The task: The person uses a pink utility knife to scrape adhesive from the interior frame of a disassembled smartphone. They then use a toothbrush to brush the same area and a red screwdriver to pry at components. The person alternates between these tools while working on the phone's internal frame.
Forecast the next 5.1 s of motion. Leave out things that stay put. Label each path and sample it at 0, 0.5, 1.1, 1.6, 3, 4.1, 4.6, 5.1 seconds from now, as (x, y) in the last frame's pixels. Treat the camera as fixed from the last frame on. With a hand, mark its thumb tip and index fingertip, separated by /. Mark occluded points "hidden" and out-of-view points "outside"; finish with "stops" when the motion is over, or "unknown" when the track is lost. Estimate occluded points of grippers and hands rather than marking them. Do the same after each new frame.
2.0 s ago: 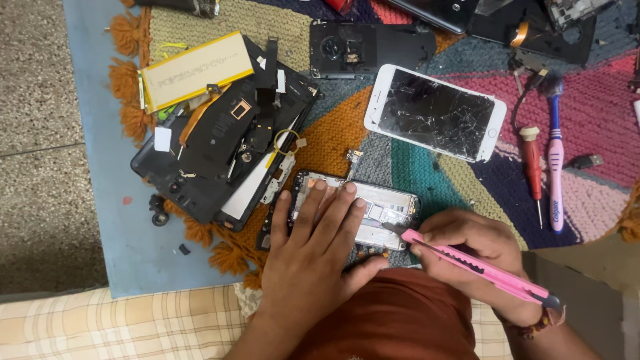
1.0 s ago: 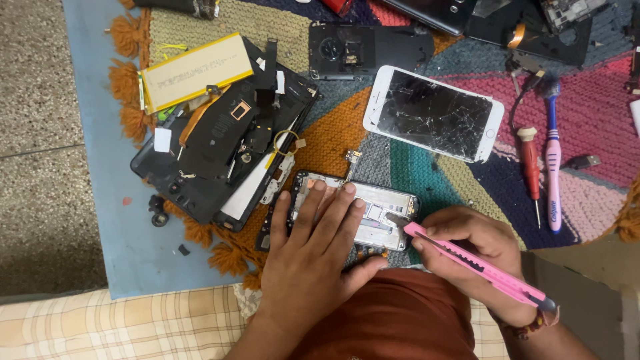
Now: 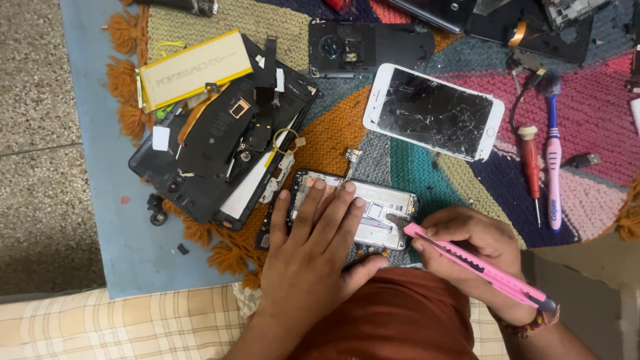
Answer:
pink utility knife: (472, 264) (503, 257) (448, 246) (558, 237) (507, 217) stops
disassembled smartphone frame: (353, 212) (355, 212) (353, 208) (356, 201) stops
narrow circuit board with flex cable: (374, 210) (374, 210) (375, 204) (377, 196) stops
left hand: (384, 262)/(357, 203) (384, 263)/(357, 203) (375, 256)/(354, 209) stops
right hand: (418, 248)/(433, 238) (459, 231)/(471, 219) (404, 228)/(417, 209) (531, 216)/(484, 206) (448, 209)/(454, 200) stops

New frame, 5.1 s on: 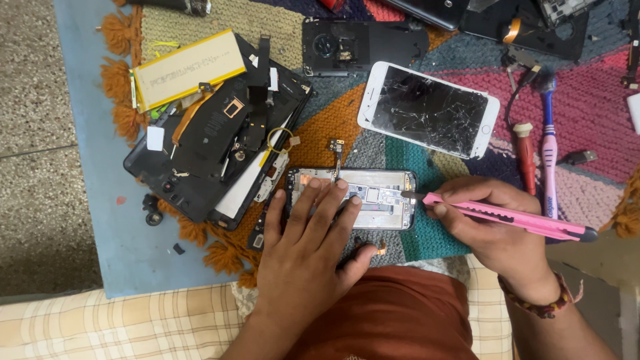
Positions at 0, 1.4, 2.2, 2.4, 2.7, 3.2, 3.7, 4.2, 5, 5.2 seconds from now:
pink utility knife: (500, 215) (500, 214) (501, 214) (503, 213) (501, 213) (499, 213) (499, 214) (500, 215) (496, 166) (526, 127)
right hand: (441, 209)/(446, 201) (443, 208)/(447, 199) (442, 209)/(448, 201) (443, 206)/(449, 198) (443, 207)/(448, 199) (441, 209)/(447, 201) (442, 208)/(447, 200) (441, 212)/(446, 204) (474, 189)/(481, 191) (502, 152)/(527, 128)

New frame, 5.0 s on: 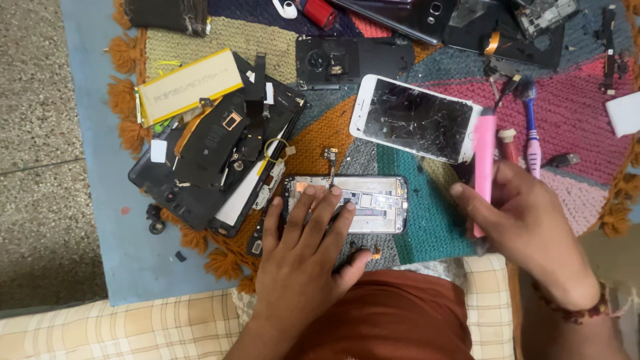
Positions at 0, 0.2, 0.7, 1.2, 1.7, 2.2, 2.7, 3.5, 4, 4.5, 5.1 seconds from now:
pink utility knife: (484, 172) (510, 135) (491, 126) stops
blue and pink toothbrush: (533, 154) (533, 154) (533, 154) (536, 158) (533, 159) (515, 188) (446, 204) (457, 202) (447, 200) (442, 199) (441, 208)
left hand: (365, 256)/(347, 211) (367, 256)/(344, 211) (357, 245)/(344, 209) (356, 242)/(346, 209) (355, 243)/(345, 209) (355, 244)/(345, 209) (355, 244)/(344, 209) (351, 241)/(334, 204) (351, 242)/(334, 205) (349, 240)/(335, 204) (347, 237)/(332, 198)
right hand: (464, 195)/(472, 197) (488, 158)/(510, 136) (512, 177)/(543, 153) (536, 184)/(549, 157) (525, 182)/(544, 155) (519, 213)/(517, 178) (472, 231)/(440, 201) (474, 226)/(448, 194) (463, 217)/(440, 191) (467, 218)/(436, 192) (457, 230)/(434, 201)

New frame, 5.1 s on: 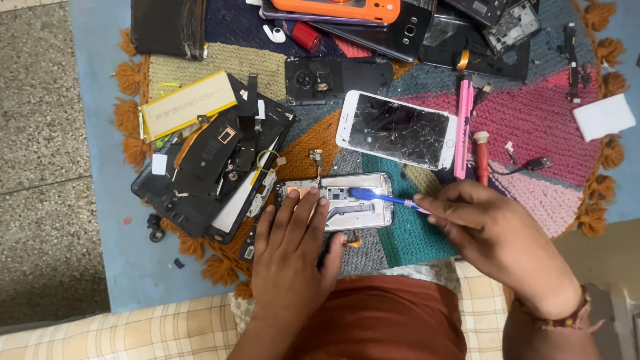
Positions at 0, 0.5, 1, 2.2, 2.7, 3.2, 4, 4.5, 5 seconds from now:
blue and pink toothbrush: (423, 208) (438, 210) (420, 214) (405, 203) (406, 222) (420, 225) (352, 182) (348, 207) (388, 204)
narrow circuit board with flex cable: (353, 194) (353, 194) (353, 194) (353, 194) (348, 180) (350, 166) (341, 177) (342, 202) (352, 191)
left hand: (338, 238)/(323, 200) (339, 239)/(323, 201) (339, 243)/(323, 204) (334, 239)/(324, 210) (335, 239)/(325, 211) (334, 242)/(325, 212) (338, 245)/(329, 221) (334, 247)/(324, 221) (334, 244)/(325, 213)
right hand: (439, 229)/(417, 201) (453, 231)/(435, 206) (404, 222)/(408, 195) (415, 226)/(406, 198) (423, 252)/(405, 225) (404, 225)/(401, 197) (351, 193)/(340, 163) (364, 216)/(337, 188) (397, 225)/(389, 196)

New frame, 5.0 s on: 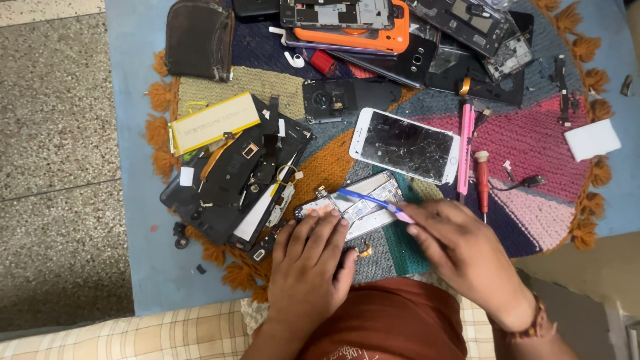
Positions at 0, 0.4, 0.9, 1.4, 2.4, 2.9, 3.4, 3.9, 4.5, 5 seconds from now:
blue and pink toothbrush: (402, 215) (408, 239) (412, 243) (423, 234) (412, 243) (431, 231) (414, 245) (426, 239) (412, 247) (425, 235)
right hand: (411, 235)/(403, 207) (429, 260)/(411, 243) (435, 264)/(411, 237) (435, 251)/(422, 226) (426, 262)/(413, 243) (437, 247)/(430, 227) (427, 262)/(416, 244) (432, 256)/(422, 236) (429, 263)/(414, 245) (432, 250)/(424, 229)

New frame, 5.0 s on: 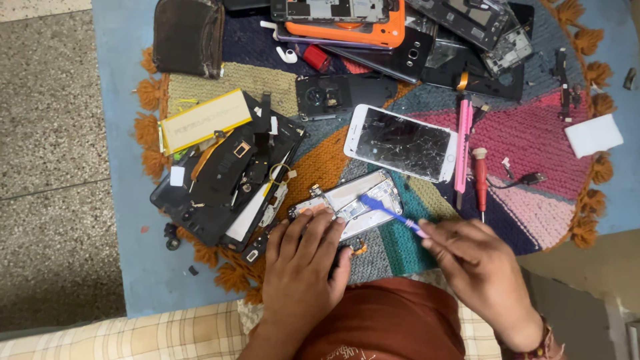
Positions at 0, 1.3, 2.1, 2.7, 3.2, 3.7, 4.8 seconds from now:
blue and pink toothbrush: (422, 234) (402, 248) (414, 242) (418, 241) (438, 227) stops
right hand: (429, 249)/(420, 228) (413, 265)/(400, 240) (427, 259)/(410, 232) (427, 255)/(418, 233) (443, 242)/(440, 219) stops

